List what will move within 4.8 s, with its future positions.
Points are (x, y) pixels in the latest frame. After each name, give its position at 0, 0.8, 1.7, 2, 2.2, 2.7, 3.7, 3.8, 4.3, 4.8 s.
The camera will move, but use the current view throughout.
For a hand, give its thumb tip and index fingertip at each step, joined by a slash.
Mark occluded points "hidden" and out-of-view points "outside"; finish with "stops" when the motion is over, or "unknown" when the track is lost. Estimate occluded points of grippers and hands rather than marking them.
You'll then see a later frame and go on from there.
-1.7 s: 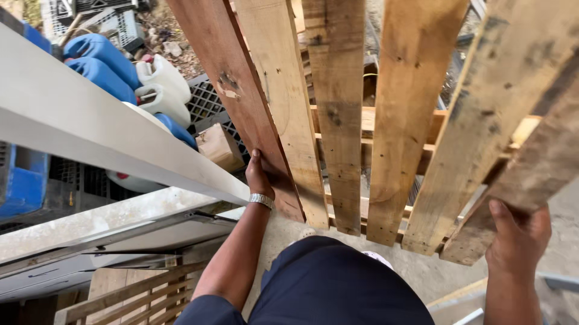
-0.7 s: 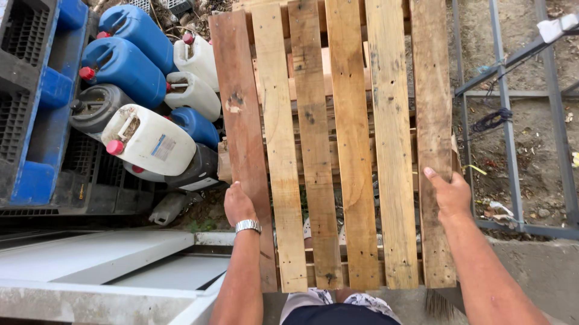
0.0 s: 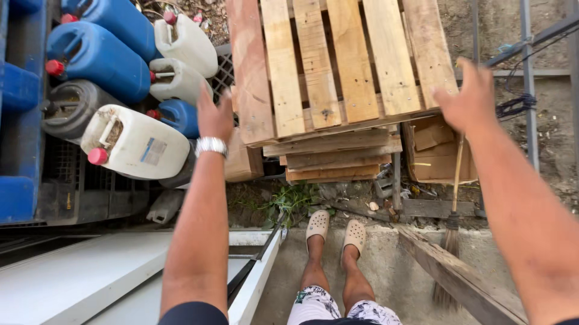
wooden slatted pallet: (333, 41) (334, 64) (298, 59) stops
left hand: (231, 88)/(200, 73) (260, 137)/(240, 130) (279, 181)/(264, 177) (323, 281)/(316, 274) (356, 267)/(349, 262) outside outside outside outside outside
right hand: (434, 92)/(463, 59) (412, 119)/(444, 109) (387, 282)/(397, 274) outside outside outside outside outside outside outside

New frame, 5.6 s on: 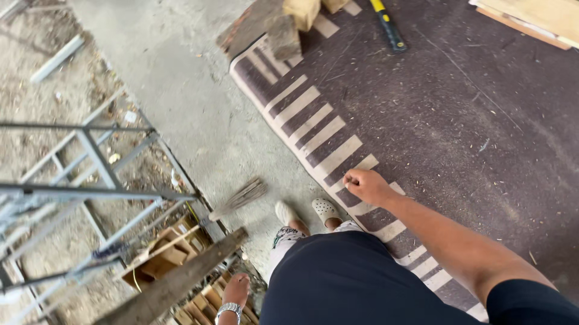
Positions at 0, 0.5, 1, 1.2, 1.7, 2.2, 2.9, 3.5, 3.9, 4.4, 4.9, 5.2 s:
grey weathered wood block: (284, 38) (284, 38) (284, 38) (284, 38) (285, 57) (284, 57) (276, 37) (276, 24) (263, 32) outside outside outside
light tan wood block: (302, 11) (302, 11) (302, 11) (302, 11) (302, 11) (302, 11) (302, 11) (303, 20) (298, 20) outside outside outside
stained brown wood block: (333, 4) (333, 4) (333, 4) (333, 4) (333, 4) (333, 4) (333, 4) (333, 4) (333, 4) (333, 4) (333, 4) (353, 37)
left hand: (250, 275)/(251, 274) (263, 150)/(255, 128) (309, 58)/(293, 5) (303, 58)/(292, 8) (294, 56)/(282, 11) (295, 56)/(283, 8) (276, 60)/(273, 6) (269, 45)/(286, 5) (251, 47)/(268, 16) outside outside outside
right hand: (346, 184)/(346, 182) (355, 173)/(353, 173) (352, 176)/(353, 177) (355, 179)/(355, 180) (357, 178)/(355, 179) (358, 178)/(354, 178) (305, 115)/(319, 107) (296, 47)/(316, 3) (286, 40)/(316, 14) outside outside (347, 47)/(381, 40)

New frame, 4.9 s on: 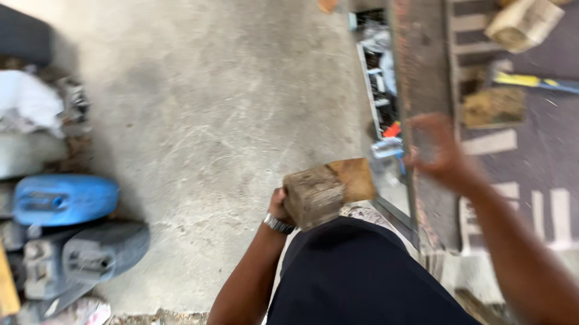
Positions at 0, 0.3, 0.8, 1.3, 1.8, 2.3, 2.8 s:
grey weathered wood block: (313, 196) (302, 163) (283, 93) hidden hidden hidden hidden
light tan wood block: (353, 180) (343, 144) (306, 73) outside hidden hidden hidden
stained brown wood block: (493, 107) (496, 110) (333, 63) outside hidden hidden hidden
pale whitish wood block: (523, 23) (523, 23) (523, 23) (523, 23) (523, 23) (511, 50) hidden
left hand: (284, 191)/(318, 174) (268, 160)/(306, 141) (256, 86)/(283, 83) outside (253, 68)/(249, 73) outside (493, 21)/outside
right hand: (412, 163)/(418, 127) (486, 118)/(535, 87) (333, 65)/(339, 49) outside (430, 19)/(458, 9) (499, 49)/(546, 47) (510, 42)/(572, 19)

